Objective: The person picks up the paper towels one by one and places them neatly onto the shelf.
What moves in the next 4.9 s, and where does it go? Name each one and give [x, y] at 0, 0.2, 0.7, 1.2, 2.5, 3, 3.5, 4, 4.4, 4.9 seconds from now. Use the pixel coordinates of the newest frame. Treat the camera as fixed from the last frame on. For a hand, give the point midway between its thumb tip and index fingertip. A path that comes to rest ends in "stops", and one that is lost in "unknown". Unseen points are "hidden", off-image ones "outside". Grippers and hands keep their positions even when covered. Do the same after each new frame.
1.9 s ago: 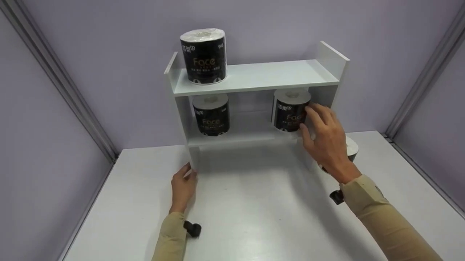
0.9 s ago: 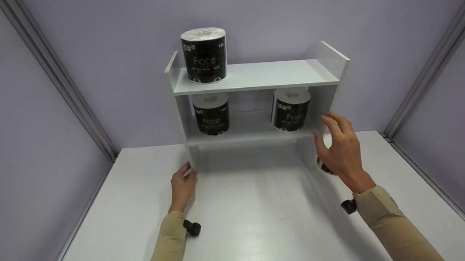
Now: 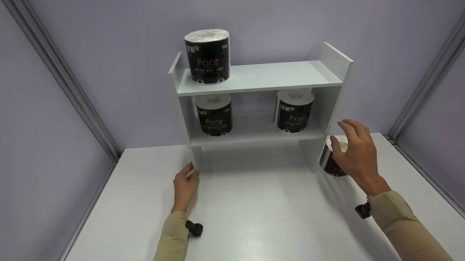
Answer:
right hand: [334, 130] [336, 132] [338, 137] [338, 143] [334, 151] [334, 151] [334, 152] [334, 152] [333, 151] [335, 148]

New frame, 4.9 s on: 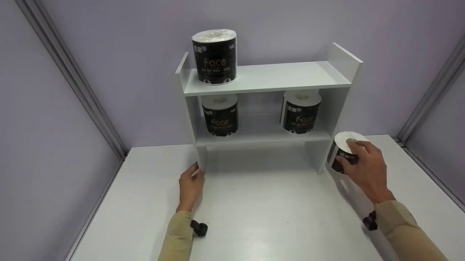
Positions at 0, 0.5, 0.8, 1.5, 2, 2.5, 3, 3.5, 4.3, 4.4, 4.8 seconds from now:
paper roll in black wrapper: [347, 153] [350, 150] [351, 149] [353, 150] [356, 149] [357, 148] [358, 150] [360, 151] [358, 149] stops
right hand: [342, 150] [346, 146] [346, 145] [349, 146] [352, 146] [353, 146] [355, 145] [357, 146] [355, 144] stops

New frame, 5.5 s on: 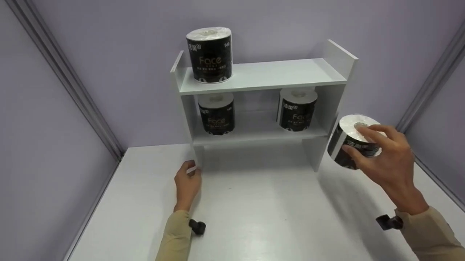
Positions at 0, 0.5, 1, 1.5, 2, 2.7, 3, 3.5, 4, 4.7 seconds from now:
paper roll in black wrapper: [354, 142] [353, 138] [351, 136] [349, 135] [351, 134] [350, 130] [351, 129] [349, 126] [345, 124] [340, 121]
right hand: [350, 138] [350, 134] [347, 131] [346, 130] [345, 129] [344, 126] [344, 124] [343, 122] [339, 119] [333, 117]

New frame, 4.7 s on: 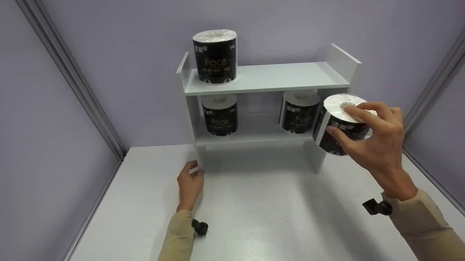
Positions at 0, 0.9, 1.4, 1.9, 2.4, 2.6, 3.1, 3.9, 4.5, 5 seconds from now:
paper roll in black wrapper: [342, 124] [341, 117] [340, 112] [340, 108] [342, 105] [342, 103] [341, 100] [341, 93] [341, 87] [341, 82]
right hand: [335, 119] [333, 110] [333, 106] [333, 101] [336, 97] [336, 95] [335, 93] [337, 85] [337, 77] [336, 72]

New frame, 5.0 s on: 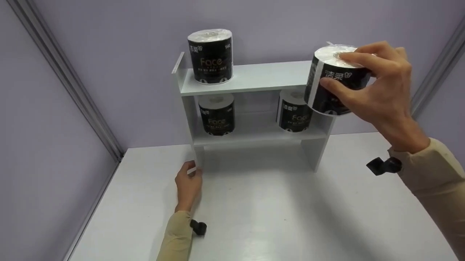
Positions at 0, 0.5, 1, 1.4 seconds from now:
paper roll in black wrapper: [336, 80] [334, 75] [329, 71] [328, 68]
right hand: [331, 70] [327, 65] [322, 59] [321, 55]

